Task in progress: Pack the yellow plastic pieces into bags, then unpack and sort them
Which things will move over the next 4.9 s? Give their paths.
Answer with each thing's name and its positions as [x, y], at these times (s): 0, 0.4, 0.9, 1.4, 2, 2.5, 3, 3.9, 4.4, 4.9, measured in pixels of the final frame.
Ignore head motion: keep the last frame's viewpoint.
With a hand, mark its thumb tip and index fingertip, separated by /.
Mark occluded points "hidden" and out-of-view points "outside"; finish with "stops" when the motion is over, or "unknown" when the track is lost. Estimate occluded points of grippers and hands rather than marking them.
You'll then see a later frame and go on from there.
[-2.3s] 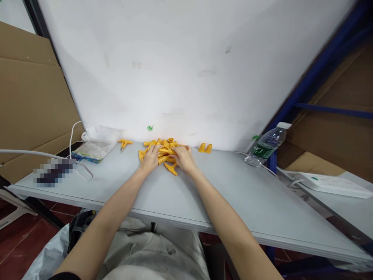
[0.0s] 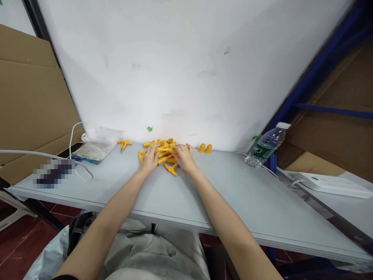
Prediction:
yellow T-handle corkscrew: [159, 149] [156, 149] [149, 148] [147, 147] [146, 146] [143, 143] [140, 143] [134, 143] [125, 142] [124, 143]
yellow plastic sleeve: [173, 151] [177, 150] [193, 145] [210, 153] [196, 147] stops
left hand: [158, 152]/[160, 145] [157, 151]/[157, 144] [152, 150]/[154, 145] [150, 149]/[150, 145] [151, 148]/[150, 145] [145, 147]/[145, 144] unknown
right hand: [175, 152]/[170, 149] [177, 151]/[174, 147] [191, 146]/[192, 142] [209, 156]/[210, 154] [195, 157]/[194, 153] [192, 154]/[193, 151] [192, 153]/[193, 150] [194, 157]/[194, 154] [194, 158]/[194, 154] [193, 154]/[192, 150]

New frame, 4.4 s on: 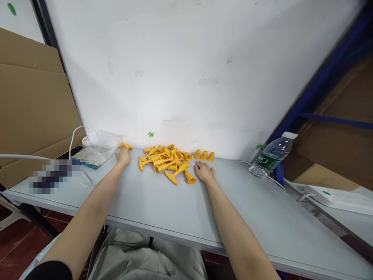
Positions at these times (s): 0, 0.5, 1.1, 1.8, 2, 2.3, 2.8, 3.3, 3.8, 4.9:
yellow T-handle corkscrew: hidden hidden [182, 155] [162, 155] [161, 156] [161, 157] [159, 156] stops
yellow plastic sleeve: hidden hidden [191, 160] [173, 160] stops
left hand: [128, 155]/[131, 148] [129, 155]/[129, 149] [141, 149]/[142, 143] [157, 157]/[161, 150] [157, 157]/[161, 152] stops
right hand: [195, 165]/[196, 162] [194, 162]/[193, 157] [188, 159]/[191, 160] [171, 162]/[169, 162] [170, 162]/[168, 156] [171, 161]/[168, 155] [171, 162]/[168, 156] [172, 162]/[169, 157] [173, 161]/[169, 154] [175, 160]/[172, 156]

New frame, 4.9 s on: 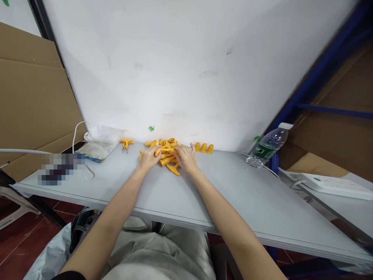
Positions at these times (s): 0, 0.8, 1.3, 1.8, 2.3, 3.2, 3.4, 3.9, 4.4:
yellow T-handle corkscrew: [159, 151] [158, 150] [153, 148] [147, 146] [139, 142] [137, 143] [134, 141] [129, 140] [129, 141]
yellow plastic sleeve: [173, 151] [177, 150] [191, 145] [203, 154] [200, 154] [191, 145] stops
left hand: [159, 152]/[161, 147] [159, 151]/[160, 146] [156, 149]/[154, 145] [151, 145]/[150, 146] [151, 146]/[142, 139] [142, 146]/[141, 141] [139, 146]/[141, 141] [129, 148]/[132, 141] [131, 149]/[132, 143]
right hand: [175, 153]/[173, 149] [179, 152]/[175, 148] [189, 147]/[189, 142] [202, 157]/[203, 155] [198, 158]/[198, 157] [189, 155]/[188, 152] [189, 153]/[188, 150] [190, 155]/[190, 152] [187, 151]/[187, 156]

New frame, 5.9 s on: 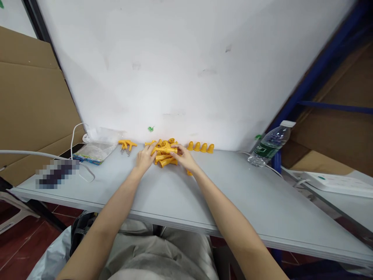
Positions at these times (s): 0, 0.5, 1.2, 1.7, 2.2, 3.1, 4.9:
yellow T-handle corkscrew: [160, 149] [159, 153] [158, 152] [157, 152] [158, 153] [151, 147] [128, 139]
yellow plastic sleeve: [173, 150] [172, 153] [171, 152] [170, 152] [172, 151] [200, 155] [193, 149]
left hand: [154, 151]/[156, 142] [159, 155]/[160, 144] [159, 155]/[158, 145] [159, 155]/[157, 146] [159, 155]/[158, 146] [154, 148]/[153, 146] [130, 146]/[133, 141]
right hand: [170, 151]/[170, 147] [176, 154]/[171, 151] [173, 153]/[169, 149] [173, 153]/[168, 148] [176, 153]/[171, 150] [198, 151]/[200, 149] [194, 157]/[190, 154]

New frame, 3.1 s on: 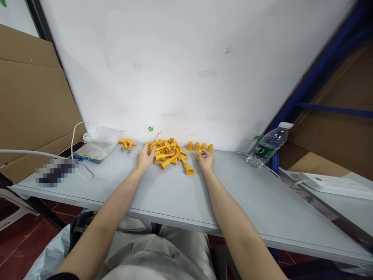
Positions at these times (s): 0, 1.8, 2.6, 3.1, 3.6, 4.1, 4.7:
yellow T-handle corkscrew: [151, 146] [128, 139] [130, 141] stops
yellow plastic sleeve: [199, 155] [193, 150] [192, 149] [192, 149] hidden hidden hidden
yellow corkscrew with sleeve: [186, 166] [186, 166] [186, 166] [188, 166] [186, 143] [170, 147] [168, 141]
left hand: [154, 147]/[152, 146] [130, 145]/[133, 140] [134, 147]/[133, 143] [133, 151]/[133, 143] [147, 139]/[150, 133] [163, 151]/[168, 144] [161, 140]/[165, 135]
right hand: [197, 152]/[199, 150] [193, 157]/[189, 154] [190, 157]/[189, 153] [184, 162]/[185, 166] [185, 149]/[186, 150] [172, 151]/[171, 151] [174, 144]/[172, 141]

